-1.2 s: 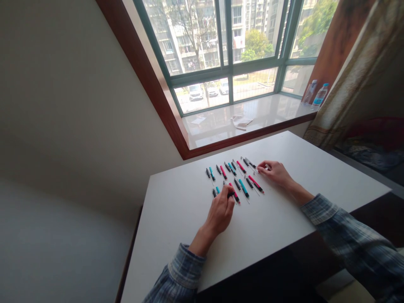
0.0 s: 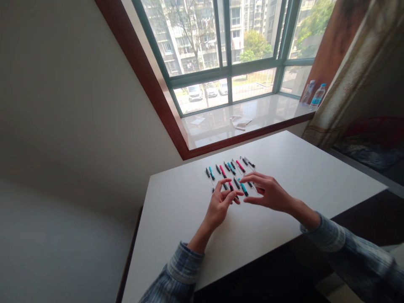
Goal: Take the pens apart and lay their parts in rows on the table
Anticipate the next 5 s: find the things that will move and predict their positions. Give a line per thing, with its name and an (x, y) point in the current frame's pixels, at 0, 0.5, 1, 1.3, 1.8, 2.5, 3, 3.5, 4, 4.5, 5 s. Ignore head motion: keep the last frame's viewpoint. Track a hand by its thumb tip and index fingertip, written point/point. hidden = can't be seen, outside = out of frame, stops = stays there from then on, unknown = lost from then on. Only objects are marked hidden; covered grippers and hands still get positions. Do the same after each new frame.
black pen cap section: (239, 184) (246, 179) (253, 174) (254, 177) (257, 177) stops
grey pen barrel with black grip: hidden hidden hidden hidden hidden hidden hidden (264, 184) (249, 206) (248, 187) (246, 189)
left hand: (237, 191)/(233, 182) (241, 198)/(239, 183) (236, 192)/(234, 180) (236, 192)/(235, 185) (233, 193)/(233, 184) (235, 194)/(234, 185) (235, 194)/(234, 185) (237, 192)/(237, 189) (249, 204)/(249, 201) (239, 193)/(236, 193) (241, 194)/(239, 194)
right hand: (245, 198)/(241, 183) (239, 209)/(230, 199) (253, 182)/(251, 175) (255, 182)/(253, 177) (260, 181)/(255, 177) (261, 182)/(255, 178) (260, 177)/(256, 170) (255, 186)/(255, 162) (241, 209)/(235, 181) (252, 191)/(250, 185) (254, 187)/(252, 185)

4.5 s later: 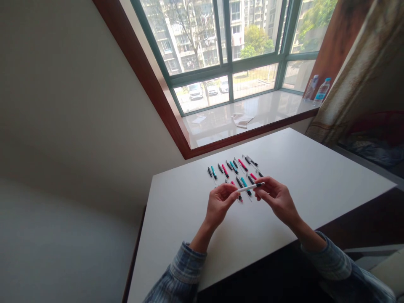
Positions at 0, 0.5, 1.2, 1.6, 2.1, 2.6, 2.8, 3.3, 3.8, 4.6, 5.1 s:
grey pen barrel with black grip: (251, 187) (250, 189) (250, 193) (274, 169) (270, 175) stops
small white pen plunger: hidden hidden hidden hidden hidden hidden hidden hidden (226, 184) (214, 189) (188, 191)
left hand: (241, 193)/(239, 193) (244, 195)/(242, 194) (242, 193)/(239, 192) (240, 192)/(237, 191) (243, 193)/(240, 193) (244, 196)/(241, 194) (244, 197)/(241, 196) (240, 194)/(238, 196) (229, 187)/(230, 189) (219, 185)/(220, 194) (189, 185)/(193, 193)
right hand: (255, 191)/(253, 184) (257, 187)/(255, 185) (258, 196)/(255, 193) (278, 174)/(278, 171) (275, 177)/(274, 178) (267, 181)/(267, 180) (247, 197)/(246, 195) (241, 195)/(240, 193) (258, 168)/(256, 171) (265, 170)/(262, 171) (274, 166)/(271, 166)

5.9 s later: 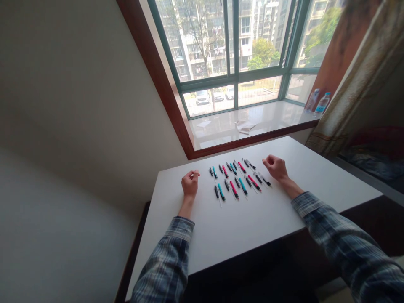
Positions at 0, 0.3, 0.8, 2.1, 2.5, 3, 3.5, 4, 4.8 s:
small white pen plunger: (195, 174) (196, 167) hidden (197, 119) (197, 124) (207, 116) (207, 119) (206, 143) (213, 162)
left hand: (197, 170)/(199, 177) (201, 164)/(200, 167) (203, 159)/(202, 161) (195, 115)/(197, 119) (196, 124)/(198, 126) (207, 166)/(205, 157) (208, 167)/(206, 160) (204, 164)/(202, 158) (205, 166)/(208, 164)
right hand: (264, 160)/(269, 166) (261, 157)/(266, 163) (239, 150)/(246, 155) (198, 119)/(198, 119) (196, 123)/(195, 121) (209, 118)/(207, 117) (209, 120)/(208, 120) (205, 143)/(207, 145) (215, 163)/(214, 162)

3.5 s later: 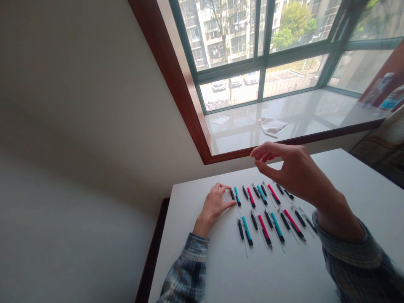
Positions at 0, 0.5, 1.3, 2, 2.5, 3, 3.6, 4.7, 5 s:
black pen cap section: (232, 194) (230, 200) (237, 205) (243, 207) (243, 208) (242, 208) (244, 210) (233, 206) (221, 205)
small white pen plunger: (252, 157) (241, 182) (247, 201) (248, 205) (249, 204) (249, 205) (249, 207) hidden hidden
left hand: (237, 202)/(233, 190) (234, 206)/(230, 192) (234, 207)/(239, 203) (243, 209)/(246, 206) (245, 210)/(247, 206) (245, 210)/(247, 206) (246, 212)/(248, 208) (234, 209)/(236, 202) (224, 206)/(227, 199)
right hand: (257, 162)/(253, 159) (241, 186)/(241, 183) (249, 204)/(248, 201) (250, 207)/(248, 205) (251, 205)/(250, 204) (250, 208)/(250, 205) (251, 208)/(251, 211) (250, 211)/(251, 214) (247, 212)/(239, 187)

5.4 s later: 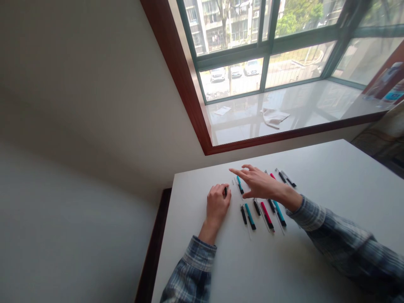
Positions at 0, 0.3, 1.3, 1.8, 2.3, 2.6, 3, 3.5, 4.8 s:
teal pen barrel with black grip: (240, 185) (240, 185) (220, 185) (223, 186) (224, 187) (231, 187) (232, 189) (224, 185) (221, 187)
thin pen refill: (239, 194) (239, 194) (239, 194) (239, 194) (239, 194) (239, 194) (239, 194) (239, 194) (230, 186)
left hand: (229, 190)/(231, 187) (230, 190)/(230, 185) (222, 184)/(225, 186) (224, 185)/(228, 187) (226, 186)/(229, 188) (233, 191)/(235, 190) (234, 192)/(236, 191) (228, 188)/(231, 189) (227, 187)/(229, 189)
right hand: (244, 197)/(230, 168) (245, 197)/(231, 171) (239, 183)/(236, 183) (241, 184)/(240, 187) (241, 182)/(240, 184) (234, 176)/(232, 176) (232, 183)/(230, 183) (238, 181)/(239, 184) (234, 187)/(233, 190)

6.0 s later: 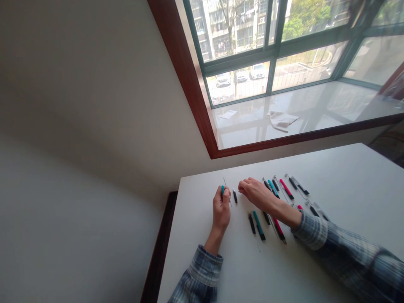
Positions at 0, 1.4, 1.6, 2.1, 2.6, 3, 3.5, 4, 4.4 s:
teal pen barrel with black grip: (223, 193) (227, 199) (226, 198) (227, 198) (230, 200) (230, 198) (230, 198) (222, 190) (222, 190)
thin pen refill: (226, 189) (234, 190) (233, 191) (235, 186) (234, 187) (231, 190) (231, 190) (222, 179) (222, 179)
left hand: (227, 189)/(230, 195) (234, 195)/(237, 200) (233, 195)/(236, 201) (232, 195)/(237, 196) (237, 198)/(241, 202) (236, 196)/(239, 202) (236, 195)/(239, 201) (226, 188)/(227, 198) (226, 188)/(227, 199)
right hand: (240, 188)/(240, 192) (234, 186)/(235, 187) (233, 190)/(235, 191) (237, 181)/(238, 183) (236, 181)/(236, 182) (231, 189)/(232, 191) (230, 189)/(233, 192) (243, 190)/(228, 192) (240, 193)/(235, 196)

